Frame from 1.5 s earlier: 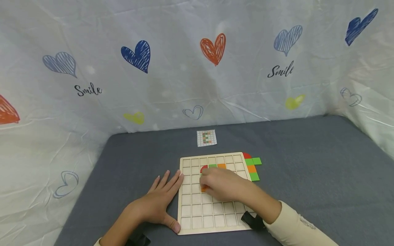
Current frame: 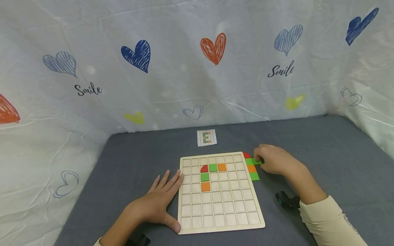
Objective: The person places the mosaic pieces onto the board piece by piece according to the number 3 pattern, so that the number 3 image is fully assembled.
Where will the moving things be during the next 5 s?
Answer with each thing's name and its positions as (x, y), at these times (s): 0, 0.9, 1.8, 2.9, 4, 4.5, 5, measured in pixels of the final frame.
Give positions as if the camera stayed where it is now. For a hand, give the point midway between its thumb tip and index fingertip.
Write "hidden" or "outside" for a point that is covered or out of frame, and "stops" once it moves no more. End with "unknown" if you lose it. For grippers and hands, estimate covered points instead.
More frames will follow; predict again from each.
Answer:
green square tile: (257, 161) (256, 162) (243, 168) (219, 187) (213, 188) stops
right hand: (260, 165) (255, 164) (241, 171) (219, 188) (214, 189) stops

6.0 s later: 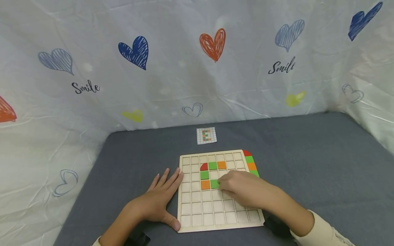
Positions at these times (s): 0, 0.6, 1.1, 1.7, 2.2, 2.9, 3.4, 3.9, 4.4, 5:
green square tile: (255, 173) (256, 177) (257, 180) (262, 182) (255, 183) (235, 188) (222, 194) (213, 198) (205, 199) (206, 198)
right hand: (225, 194) (253, 183) (253, 182) (259, 184) (253, 186) (234, 190) (223, 194) (214, 199) (206, 200) (208, 199)

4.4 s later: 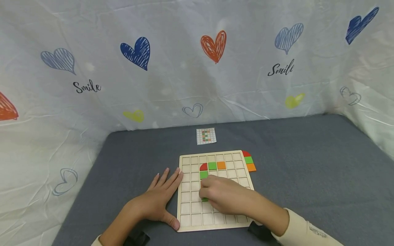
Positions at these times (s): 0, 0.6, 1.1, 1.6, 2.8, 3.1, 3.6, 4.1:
red quarter-circle tile: (246, 154) (246, 154) (253, 151) (260, 149) (261, 162) (257, 162) (235, 178) (222, 194)
right hand: (206, 200) (208, 199) (244, 161) (261, 152) (260, 164) (256, 165) (235, 182) (224, 198)

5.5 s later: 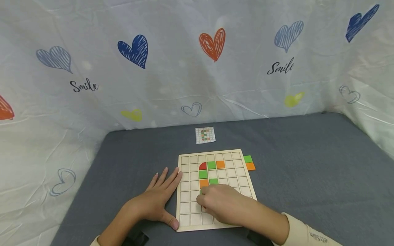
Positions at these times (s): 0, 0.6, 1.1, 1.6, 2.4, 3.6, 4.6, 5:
green square tile: (248, 159) (248, 159) (248, 159) (245, 157) (263, 161) (253, 170) (229, 194) (222, 205)
right hand: (205, 209) (208, 212) (228, 195) (246, 165) (261, 163) (250, 172) (229, 196) (224, 206)

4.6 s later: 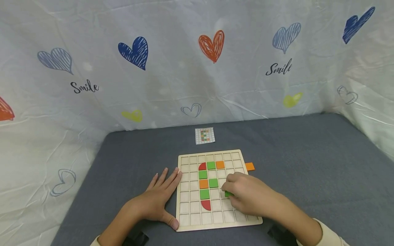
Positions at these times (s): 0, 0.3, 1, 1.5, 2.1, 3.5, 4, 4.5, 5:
green square tile: (228, 194) (222, 204) (215, 211) (215, 208) (216, 205) stops
orange square tile: (250, 167) (250, 167) (250, 167) (250, 167) (250, 167) (250, 169) (251, 171) (248, 175) (239, 185)
right hand: (228, 195) (223, 206) (217, 211) (217, 210) (223, 200) (247, 171) (248, 171) (246, 175) (237, 185)

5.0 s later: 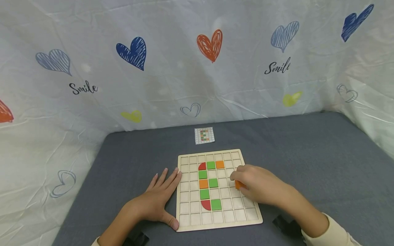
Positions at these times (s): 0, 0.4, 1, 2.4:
orange square tile: (239, 184) (233, 193) (227, 202) (225, 207)
right hand: (237, 185) (231, 193) (225, 203) (224, 210)

